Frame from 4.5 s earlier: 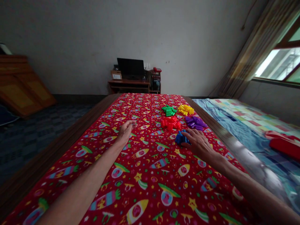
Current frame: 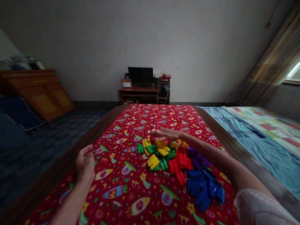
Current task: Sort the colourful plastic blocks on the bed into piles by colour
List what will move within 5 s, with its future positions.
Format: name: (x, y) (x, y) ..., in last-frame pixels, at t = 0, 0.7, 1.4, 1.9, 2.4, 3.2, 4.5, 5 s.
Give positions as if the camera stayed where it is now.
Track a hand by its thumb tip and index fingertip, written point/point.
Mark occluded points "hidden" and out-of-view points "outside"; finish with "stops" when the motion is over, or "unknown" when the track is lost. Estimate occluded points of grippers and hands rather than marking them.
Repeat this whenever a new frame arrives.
bunch of colourful plastic blocks: (182, 166) (172, 161) (165, 166) (129, 161) (128, 161) (125, 155) (142, 155) (141, 156)
left hand: (93, 152)/(92, 146) (154, 145)/(155, 139) outside (149, 189)/(157, 182) outside/(164, 206) (112, 198)/(105, 163) (136, 148)/(136, 132) (132, 179)/(124, 155)

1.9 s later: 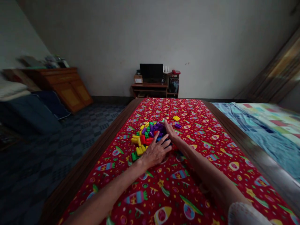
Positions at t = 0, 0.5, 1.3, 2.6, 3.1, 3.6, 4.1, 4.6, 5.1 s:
bunch of colourful plastic blocks: (149, 139) (146, 138) (144, 134) (158, 132) (157, 134) (165, 134) (163, 133) (165, 138) (167, 140)
left hand: (168, 152)/(172, 149) (173, 171)/(179, 160) (140, 159)/(135, 136) (157, 127)/(156, 116) (153, 149)/(148, 131) (152, 111)/(154, 107) unknown
right hand: (166, 123)/(159, 121) (183, 139)/(178, 133) (165, 120)/(162, 120) (165, 116)/(160, 118) (167, 139)/(166, 129) (184, 121)/(179, 124) (185, 120)/(181, 124) (187, 120)/(182, 124) (188, 120)/(183, 122)

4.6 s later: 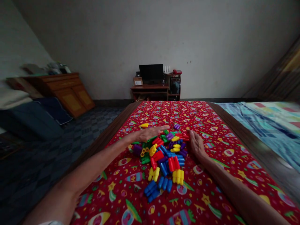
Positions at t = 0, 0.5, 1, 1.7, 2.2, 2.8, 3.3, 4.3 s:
bunch of colourful plastic blocks: (163, 156) (165, 159) (166, 156) (171, 160) (170, 155) (172, 153) (181, 151) (174, 148)
left hand: (159, 132)/(166, 131) (152, 137)/(154, 130) (160, 122)/(164, 123) (183, 131)/(186, 127) (175, 190)/(184, 173) (148, 140)/(150, 134) (191, 183)/(200, 167) (155, 135)/(159, 133)
right hand: (191, 130)/(185, 135) (192, 130)/(186, 131) (195, 129)/(187, 129) (198, 126)/(190, 127) (188, 131)/(186, 139) (193, 130)/(184, 132) (203, 126)/(193, 127) (186, 148)/(182, 144)

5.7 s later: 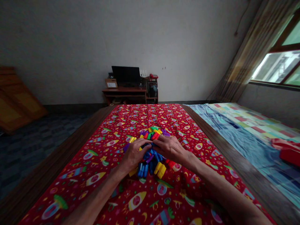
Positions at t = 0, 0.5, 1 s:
blue plastic block: (154, 144) (162, 147) (162, 147)
left hand: (153, 144)/(153, 144) (134, 138)/(138, 138) (126, 137)/(131, 138)
right hand: (153, 148)/(154, 147) (183, 127)/(181, 125) (196, 129)/(195, 127)

